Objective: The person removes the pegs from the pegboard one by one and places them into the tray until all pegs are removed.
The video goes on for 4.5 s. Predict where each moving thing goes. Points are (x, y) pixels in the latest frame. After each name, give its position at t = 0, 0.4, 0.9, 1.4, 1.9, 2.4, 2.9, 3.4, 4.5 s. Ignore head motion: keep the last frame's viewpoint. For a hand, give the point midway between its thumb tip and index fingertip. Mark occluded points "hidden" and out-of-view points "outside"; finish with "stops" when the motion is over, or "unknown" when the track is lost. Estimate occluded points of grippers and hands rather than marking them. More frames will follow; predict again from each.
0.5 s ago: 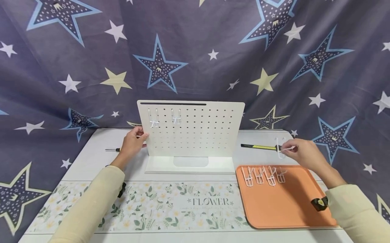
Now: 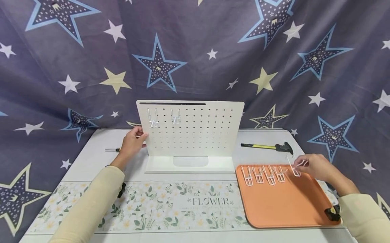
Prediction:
white wire peg hook: (294, 167) (293, 176) stops
right hand: (290, 167) (288, 175) (287, 177) (286, 177) (290, 167) (278, 151) (246, 139) (220, 127) (172, 118)

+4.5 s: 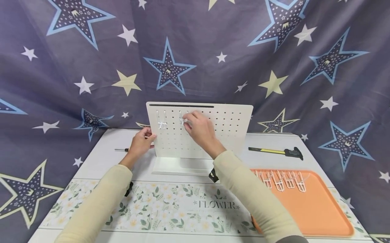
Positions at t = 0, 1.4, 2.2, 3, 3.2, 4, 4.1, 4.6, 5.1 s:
white wire peg hook: (183, 119) (199, 125) (238, 136) (282, 148) (298, 151) (313, 179) (312, 180) stops
right hand: (181, 120) (196, 127) (236, 137) (280, 148) (295, 151) (309, 177) (307, 179) stops

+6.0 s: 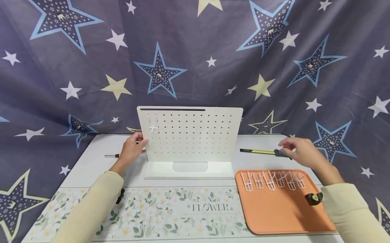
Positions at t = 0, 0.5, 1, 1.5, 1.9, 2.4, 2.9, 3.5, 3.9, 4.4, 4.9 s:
white wire peg hook: (153, 124) (153, 124) (153, 124) (153, 124) (153, 125) (153, 124) (152, 124) (153, 127) (170, 135) (197, 148) (223, 171)
right hand: (275, 148) (237, 137) (202, 132) (171, 128) (154, 128) (151, 128) (151, 126) (152, 129) (169, 137) (194, 151) (220, 172)

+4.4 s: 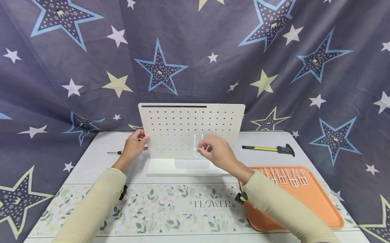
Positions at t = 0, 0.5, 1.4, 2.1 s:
white wire peg hook: (199, 146) (225, 168) (255, 198) (257, 205)
right hand: (195, 149) (222, 170) (250, 197) (252, 204)

